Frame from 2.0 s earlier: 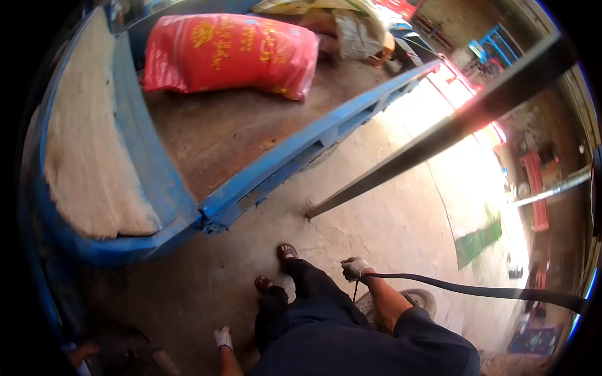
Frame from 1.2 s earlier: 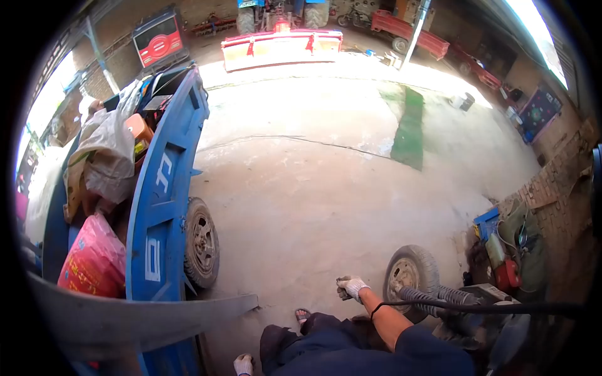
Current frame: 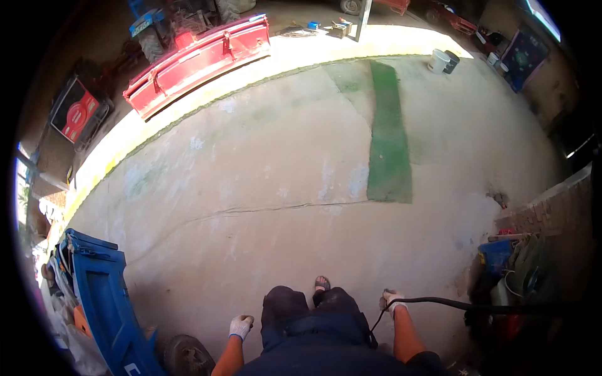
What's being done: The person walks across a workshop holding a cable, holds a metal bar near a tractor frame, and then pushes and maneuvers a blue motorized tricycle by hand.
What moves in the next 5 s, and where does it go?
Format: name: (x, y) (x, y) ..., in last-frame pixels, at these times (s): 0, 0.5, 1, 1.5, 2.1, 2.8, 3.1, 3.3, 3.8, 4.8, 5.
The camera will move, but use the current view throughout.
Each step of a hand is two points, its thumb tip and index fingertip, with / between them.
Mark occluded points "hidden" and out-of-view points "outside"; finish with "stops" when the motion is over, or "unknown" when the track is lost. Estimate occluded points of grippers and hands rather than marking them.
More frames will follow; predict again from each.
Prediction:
small dark metal part: (384, 301) (380, 176) (375, 125) (340, 25) hidden hidden hidden hidden hidden outside outside
left hand: (249, 318)/(251, 319) (263, 198)/(265, 202) (275, 109)/(275, 113) (295, 77)/(295, 80) (289, 25)/(289, 27) (282, 18)/(283, 17) (272, 11)/(274, 11) (266, 4)/(265, 4) (260, 4)/(260, 3) outside outside
right hand: (382, 294)/(381, 293) (377, 169)/(377, 172) (370, 120)/(370, 123) (339, 23)/(338, 24) (347, 43)/(348, 43) outside (310, 10)/(309, 10) (309, 6)/(309, 6) (291, 2)/(292, 3) outside outside

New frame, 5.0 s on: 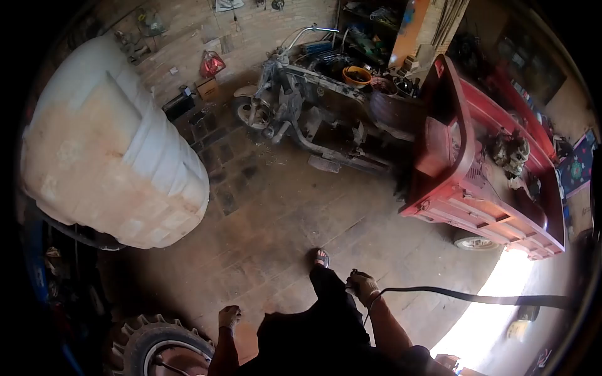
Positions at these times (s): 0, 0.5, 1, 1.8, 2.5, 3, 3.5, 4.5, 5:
small dark metal part: (352, 281) (368, 187) hidden hidden hidden hidden hidden hidden hidden
left hand: (237, 306)/(238, 307) (268, 244)/(269, 247) (277, 166)/(278, 170) (284, 138)/(283, 144) (311, 150)/(310, 153) (373, 223)/(369, 223) (407, 301)/(404, 299) outside outside
right hand: (353, 273)/(351, 271) (370, 179)/(366, 182) (365, 45)/(366, 45) (368, 101)/(367, 106) (376, 227)/(372, 230) (332, 338)/(330, 336) outside outside outside

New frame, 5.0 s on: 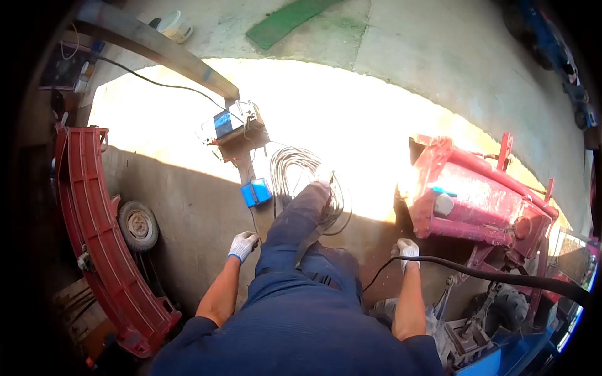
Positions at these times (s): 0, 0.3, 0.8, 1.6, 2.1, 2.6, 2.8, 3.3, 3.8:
left hand: (257, 241)/(257, 244) (277, 143)/(278, 148) (360, 61)/(359, 67) (456, 18)/(454, 19) (501, 52)/(497, 53) unknown
right hand: (399, 241)/(397, 240) (422, 194)/(420, 195) (476, 114)/(474, 114) (488, 110)/(487, 110) (548, 115)/(547, 116) unknown

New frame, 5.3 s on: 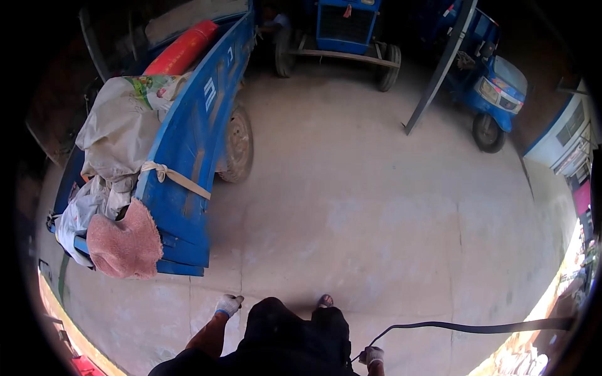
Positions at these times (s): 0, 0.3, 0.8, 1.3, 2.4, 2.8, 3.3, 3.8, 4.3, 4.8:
left hand: (242, 297)/(239, 306) (265, 287)/(263, 298) (279, 164)/(268, 157) (281, 60)/(275, 62) (244, 19)/(238, 15) (243, 22)/(235, 23) (242, 22)/(236, 23) (256, 7)/(253, 4) (272, 10)/(272, 9) (269, 10)/(269, 9)
right hand: (366, 348)/(365, 348) (414, 285)/(413, 284) (392, 253)/(391, 253) (392, 173)/(390, 176) (358, 95)/(358, 97) (345, 75)/(345, 76) (313, 46)/(314, 48) (297, 37)/(297, 39) (301, 42)/(302, 44) (300, 45)/(301, 47)

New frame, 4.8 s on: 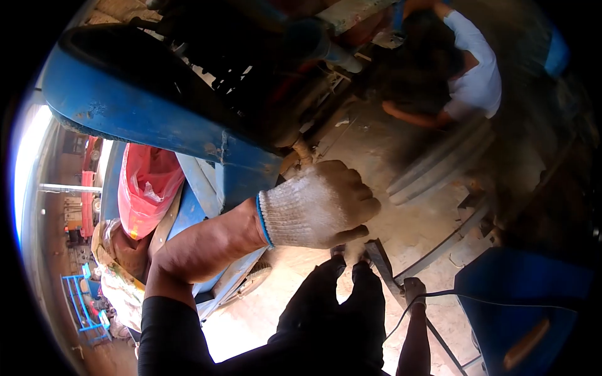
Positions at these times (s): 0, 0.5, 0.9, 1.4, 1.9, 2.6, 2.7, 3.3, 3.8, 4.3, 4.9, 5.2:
left hand: (356, 229)/(365, 208) (354, 224)/(355, 203) (350, 217)/(353, 196) (349, 211)/(343, 193) (346, 210)/(340, 192) (347, 225)/(346, 207) (346, 226)/(345, 210) (336, 231)/(331, 211) (343, 228)/(332, 209) (346, 224)/(338, 207) stops
right hand: (406, 280)/(405, 281) (401, 273)/(400, 274) (401, 274)/(399, 270) (423, 235)/(421, 233) (360, 70)/(365, 56) (316, 8)/(319, 3) (307, 7)/outside outside (306, 1)/outside (308, 2)/outside (311, 3)/outside (305, 2)/outside

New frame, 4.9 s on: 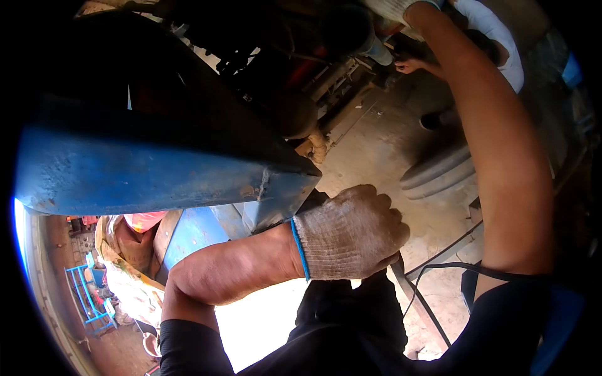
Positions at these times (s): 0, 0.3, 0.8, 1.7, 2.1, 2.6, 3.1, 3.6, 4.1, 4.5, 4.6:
left hand: (392, 252)/(382, 236) (395, 252)/(381, 238) (395, 250)/(383, 235) (392, 254)/(378, 240) (390, 254)/(377, 239) (390, 254)/(378, 241) (391, 254)/(377, 242) (390, 252)/(375, 241) (389, 254)/(376, 242) (382, 250)/(370, 242) (382, 250)/(370, 242)

